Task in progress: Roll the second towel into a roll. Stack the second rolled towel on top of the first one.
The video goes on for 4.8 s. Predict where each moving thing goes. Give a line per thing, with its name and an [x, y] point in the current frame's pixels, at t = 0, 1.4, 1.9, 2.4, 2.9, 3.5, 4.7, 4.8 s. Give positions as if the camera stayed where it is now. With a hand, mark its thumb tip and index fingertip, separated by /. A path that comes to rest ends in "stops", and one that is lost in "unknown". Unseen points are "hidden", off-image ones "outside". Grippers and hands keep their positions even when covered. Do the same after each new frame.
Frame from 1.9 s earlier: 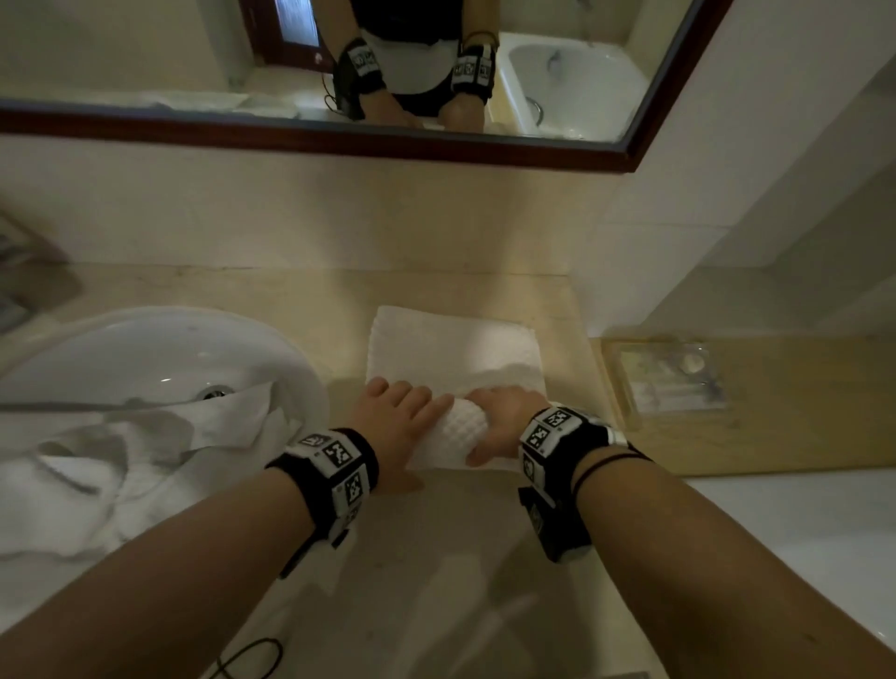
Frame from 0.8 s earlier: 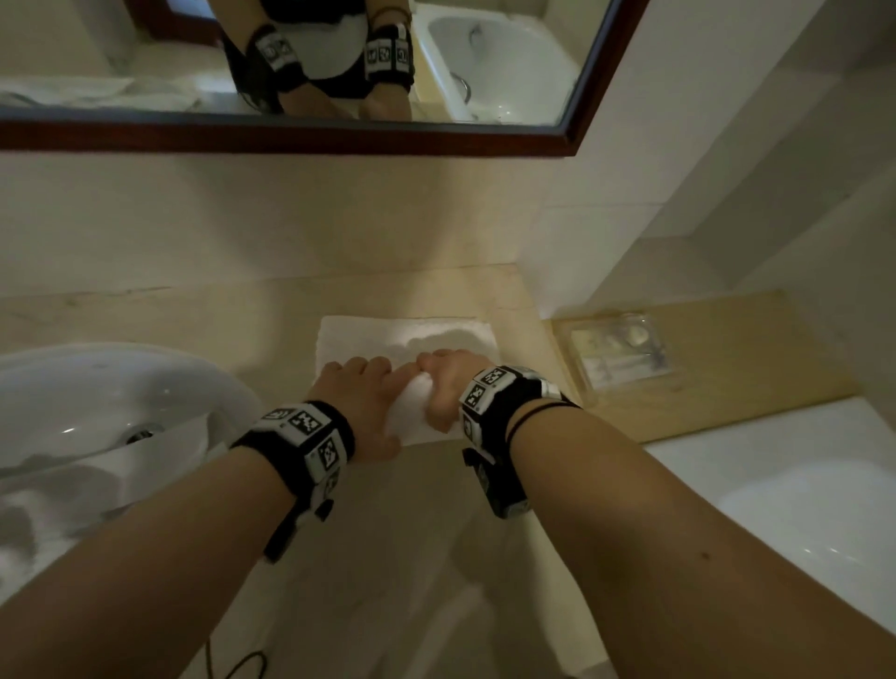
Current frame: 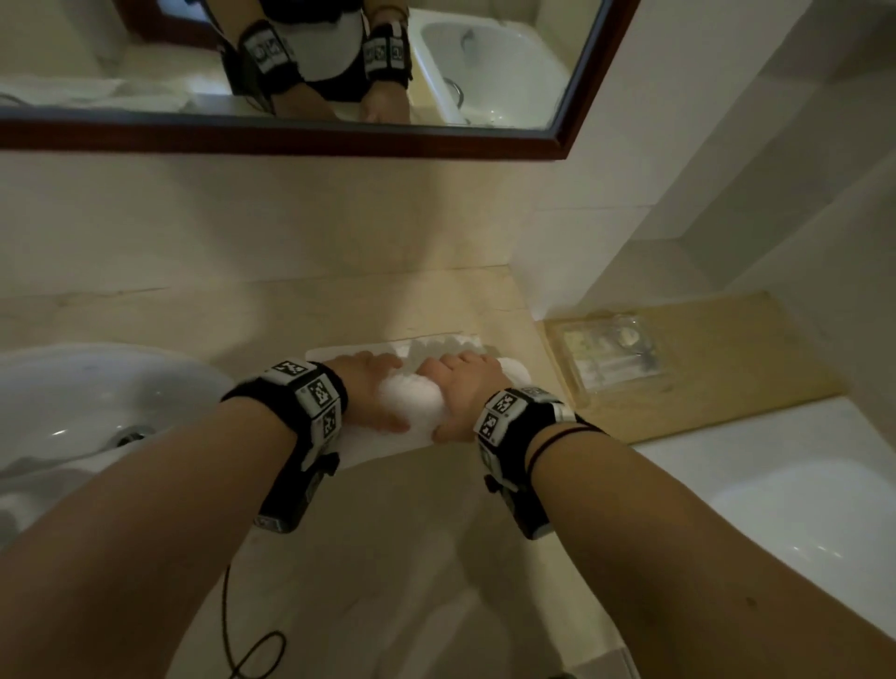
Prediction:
white rolled towel: [412, 402] [402, 398] [399, 399] [400, 425] [313, 444] outside outside outside
left hand: [411, 425]/[401, 357] [360, 414]/[385, 349] [364, 418]/[384, 348] [346, 451]/[373, 386] [208, 527]/[235, 417] outside outside outside
right hand: [428, 433]/[420, 372] [401, 390]/[414, 372] [431, 437]/[408, 364] [423, 476]/[416, 380] [331, 535]/[302, 423] outside outside outside

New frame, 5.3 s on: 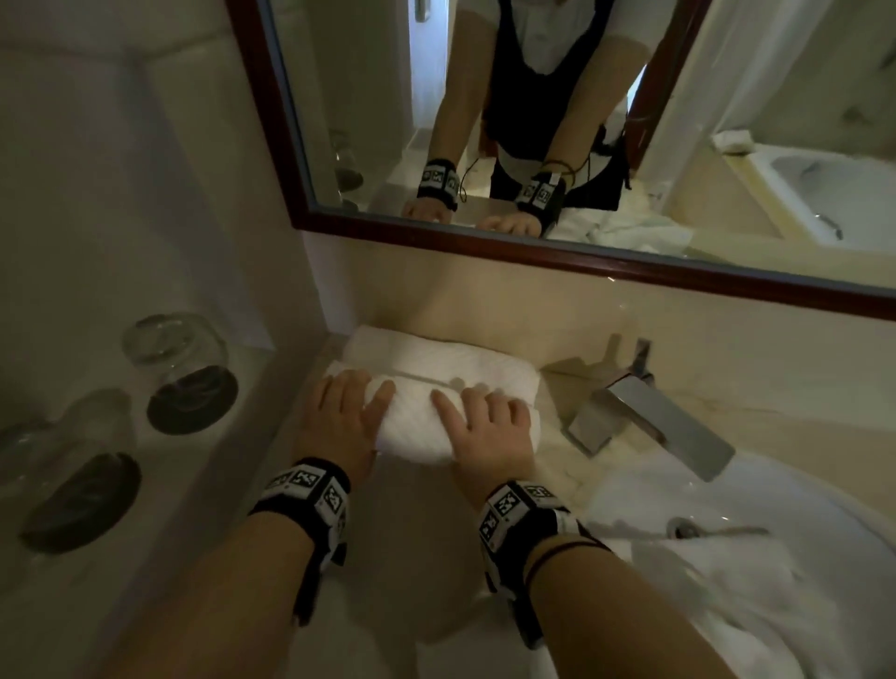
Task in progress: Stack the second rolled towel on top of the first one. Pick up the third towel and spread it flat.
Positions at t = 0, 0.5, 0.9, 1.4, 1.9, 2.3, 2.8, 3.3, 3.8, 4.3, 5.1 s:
white rolled towel: [414, 420] [420, 452] [434, 442] [426, 427] [424, 410] stops
white towel with embossed footprints: [686, 609] [686, 609] [686, 609] [686, 609] outside outside outside outside outside outside outside
left hand: [369, 479]/[381, 400] [397, 490]/[410, 399] [386, 500]/[418, 410] [503, 489]/[495, 412] [597, 587]/[573, 531] [606, 604]/[575, 565] [693, 605]/[661, 550] outside outside outside outside
right hand: [453, 441]/[440, 402] [461, 520]/[444, 450] [469, 484]/[458, 438] [574, 536]/[561, 455] [719, 674]/[732, 620] [719, 623]/[785, 624] [801, 662]/[804, 619] outside outside outside outside

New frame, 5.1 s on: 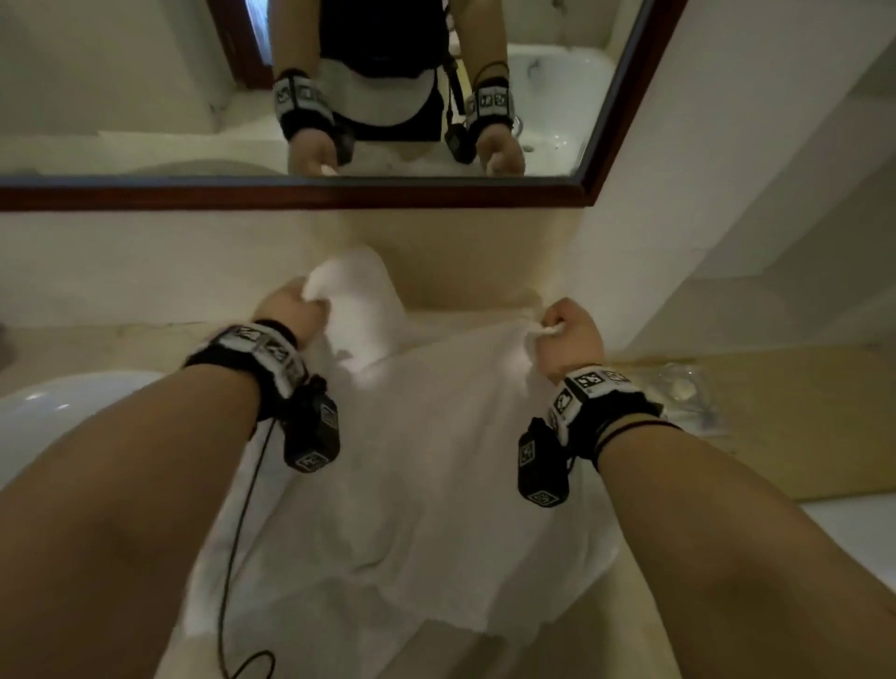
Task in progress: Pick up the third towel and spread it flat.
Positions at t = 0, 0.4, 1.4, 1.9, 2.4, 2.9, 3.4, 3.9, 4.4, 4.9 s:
white towel with embossed footprints: [420, 462] [407, 485] [367, 623] outside outside outside [396, 497] [393, 453] [424, 520] [416, 501]
left hand: [325, 301]/[319, 287] [313, 408]/[287, 379] outside/[286, 678] outside outside [238, 643]/[246, 610] [330, 378]/[341, 344] [206, 319]/[183, 286] [389, 500]/[372, 431] [336, 420]/[319, 382]
right hand: [544, 335]/[540, 326] [503, 410]/[535, 370] [481, 503]/[520, 451] outside/[479, 650] outside [525, 642]/[536, 603] [507, 397]/[534, 361] [539, 308]/[549, 289] [486, 473]/[500, 431] [465, 420]/[484, 381]

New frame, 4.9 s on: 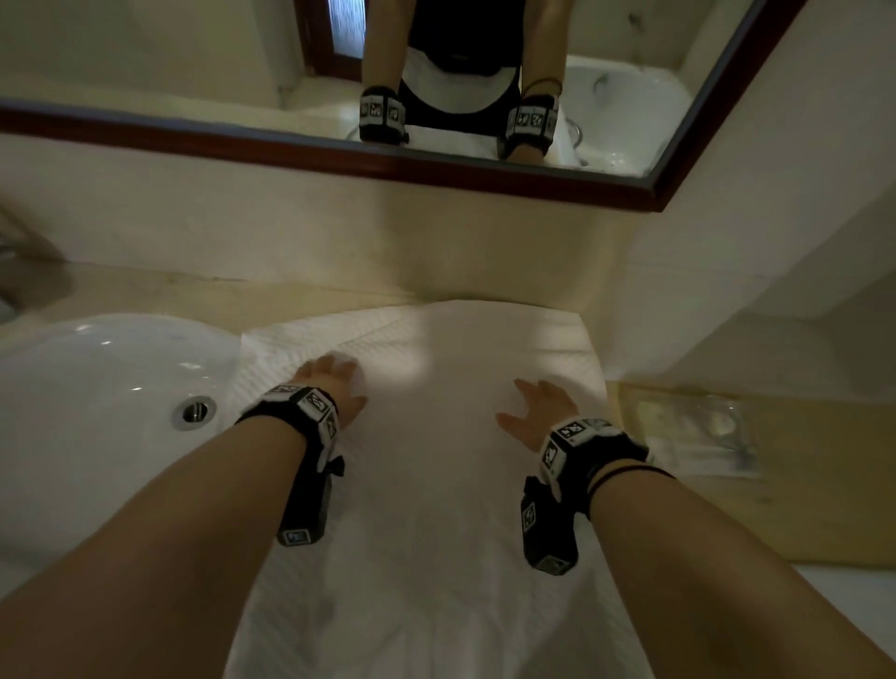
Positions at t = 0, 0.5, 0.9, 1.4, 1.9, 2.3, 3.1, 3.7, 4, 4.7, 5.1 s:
white towel with embossed footprints: [434, 490] [404, 473] [403, 458] [413, 457] [402, 457] [409, 447] [422, 510] [419, 562] [409, 574] [351, 661] outside
left hand: [364, 396]/[351, 355] [305, 340]/[298, 290] [370, 388]/[344, 324] [373, 395]/[352, 320] [375, 394]/[348, 324] [376, 389]/[348, 321] [395, 466]/[374, 396] [317, 673]/[304, 568] outside/[262, 591] outside/[161, 676] outside
right hand: [494, 416]/[518, 380] [485, 448]/[519, 383] [469, 350]/[508, 326] [475, 378]/[535, 336] [443, 369]/[484, 343] [446, 371]/[498, 338] [503, 450]/[554, 414] [454, 625]/[492, 544] [457, 614]/[495, 541] outside outside

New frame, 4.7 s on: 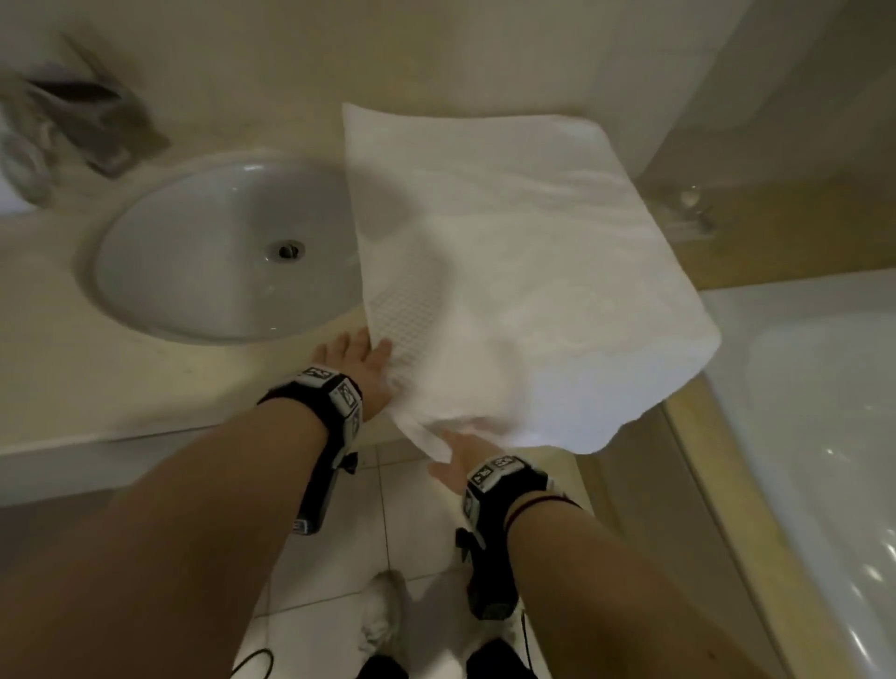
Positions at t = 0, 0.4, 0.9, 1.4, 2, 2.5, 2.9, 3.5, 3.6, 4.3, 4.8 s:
white towel with embossed footprints: [511, 287] [515, 291] [513, 293] [524, 267] [576, 270] [540, 258] [513, 234] [511, 215] [509, 217] [521, 219] [531, 224]
left hand: [398, 379]/[386, 335] [384, 386]/[391, 345] [380, 392]/[395, 342] [399, 320]/[419, 302] [567, 235]/[558, 232] [460, 188]/[445, 157] [427, 164]/[421, 146] [436, 141]/[403, 101] [440, 139]/[404, 102] [470, 146]/[446, 150] [471, 115]/[457, 144]
right hand: [423, 459]/[439, 427] [401, 447]/[408, 440] [399, 428]/[404, 421] [522, 355]/[533, 372] [657, 316]/[650, 349] [571, 226]/[581, 205] [534, 180]/[543, 158] [473, 137]/[484, 155] [463, 137]/[475, 157] [534, 120]/[542, 137] [555, 128]/[557, 156]

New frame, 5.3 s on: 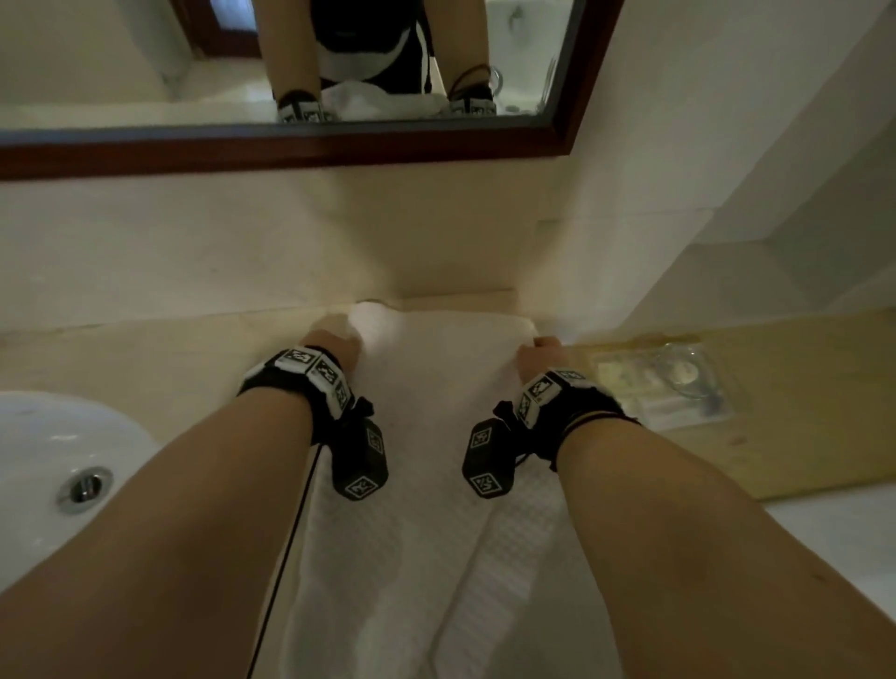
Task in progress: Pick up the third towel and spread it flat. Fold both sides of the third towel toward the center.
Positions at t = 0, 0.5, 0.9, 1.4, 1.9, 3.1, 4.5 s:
white towel with embossed footprints: [441, 497] [436, 471] [440, 476] [399, 461] [388, 457] [401, 541] [408, 584]
left hand: [348, 343]/[331, 347] [345, 340]/[322, 349] [356, 340]/[334, 344] [298, 315]/[274, 327] [286, 323]/[279, 306] [350, 416]/[360, 375] [452, 454]/[466, 434]
right hand: [531, 350]/[539, 344] [526, 323]/[527, 324] [538, 332]/[536, 336] [493, 306]/[491, 315] [448, 298]/[461, 297] [469, 456]/[453, 448] [467, 578]/[473, 561]

